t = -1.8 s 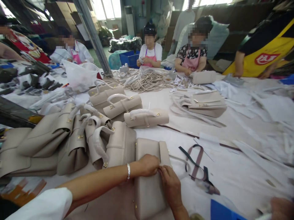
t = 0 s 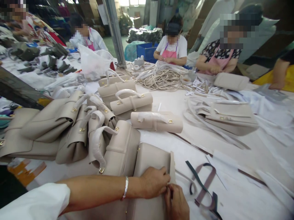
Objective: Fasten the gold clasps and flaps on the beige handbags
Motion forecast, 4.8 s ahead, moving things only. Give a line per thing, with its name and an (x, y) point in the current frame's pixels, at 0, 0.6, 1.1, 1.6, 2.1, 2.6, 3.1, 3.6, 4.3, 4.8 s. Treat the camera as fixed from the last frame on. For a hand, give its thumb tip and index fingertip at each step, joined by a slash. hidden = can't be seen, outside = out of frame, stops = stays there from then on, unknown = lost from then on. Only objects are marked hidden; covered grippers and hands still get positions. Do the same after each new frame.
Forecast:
left hand: (166, 189)/(165, 183) (159, 190)/(158, 179) (159, 183)/(157, 178) (159, 183)/(157, 179) (159, 189)/(157, 184) (159, 187)/(156, 183) (160, 187)/(156, 185) (159, 186)/(154, 183) (159, 184)/(157, 180) (160, 187)/(158, 181)
right hand: (167, 190)/(165, 187) (166, 190)/(164, 181) (167, 186)/(163, 185) (168, 187)/(162, 184) (168, 167)/(166, 169) (166, 189)/(162, 185) (169, 189)/(162, 186) (165, 185)/(159, 181) (167, 181)/(167, 183) (172, 190)/(168, 191)

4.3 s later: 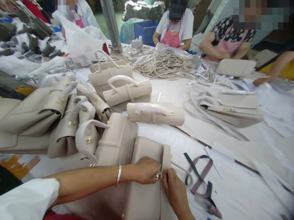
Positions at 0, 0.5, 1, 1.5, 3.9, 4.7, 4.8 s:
beige handbag with gold clasp: (147, 180) (146, 183) (145, 184) (141, 182) (138, 187) (148, 194) (149, 195)
left hand: (157, 179)/(155, 175) (158, 182)/(156, 175) (151, 182)/(154, 182) (148, 179)/(151, 182) (149, 185)/(150, 184) (170, 177)/(167, 179) (171, 179)/(167, 180)
right hand: (165, 175)/(165, 177) (171, 185)/(166, 185) (156, 189)/(157, 186) (151, 183)/(148, 191) (159, 191)/(158, 188) outside/(169, 215) outside/(170, 217)

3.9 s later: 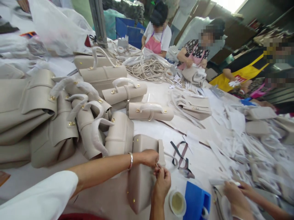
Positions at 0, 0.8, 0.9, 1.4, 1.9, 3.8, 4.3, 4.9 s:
beige handbag with gold clasp: (145, 171) (151, 175) (153, 175) (183, 185) (181, 189) (179, 152) (180, 157) (187, 158)
left hand: (154, 167)/(154, 166) (167, 158)/(165, 160) (167, 159)/(165, 160) (178, 169)/(169, 167) (181, 172)/(172, 174) (155, 174)/(167, 153) (160, 165)/(159, 160) (181, 147)/(186, 143)
right hand: (162, 168)/(159, 168) (172, 196)/(166, 186) (173, 197)/(167, 187) unknown

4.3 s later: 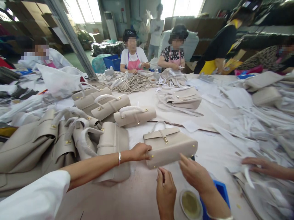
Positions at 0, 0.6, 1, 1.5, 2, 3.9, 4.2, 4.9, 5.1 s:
beige handbag with gold clasp: (169, 147) (161, 142) (159, 137) (155, 137) (158, 138) hidden (155, 133) (155, 136) (155, 141)
left hand: (150, 160)/(149, 156) (148, 131)/(155, 128) (150, 124)/(156, 123) stops

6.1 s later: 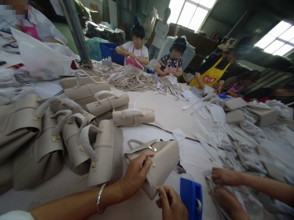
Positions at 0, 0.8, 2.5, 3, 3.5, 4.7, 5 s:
beige handbag with gold clasp: (154, 163) (149, 172) (153, 176) (153, 176) (153, 176) (150, 174) (151, 173)
left hand: (150, 160)/(153, 156) (137, 188)/(141, 180) outside (172, 219)/outside (181, 211)/(177, 219) (184, 167)/(180, 165) (184, 167)/(181, 166)
right hand: (162, 188)/(159, 193) (147, 211)/(144, 212) outside outside (180, 218)/(174, 213) (180, 173)/(177, 174) (181, 175)/(177, 175)

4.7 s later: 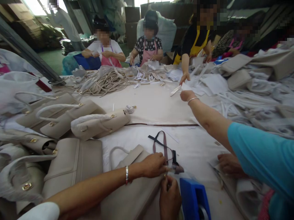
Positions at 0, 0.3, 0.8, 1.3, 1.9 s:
beige handbag with gold clasp: (133, 186) (134, 186) (134, 184) (131, 187) (124, 186)
left hand: (169, 170)/(166, 166) (169, 170)/(168, 167) (168, 166)/(163, 166) (165, 167)/(160, 167) (144, 151)/(144, 153)

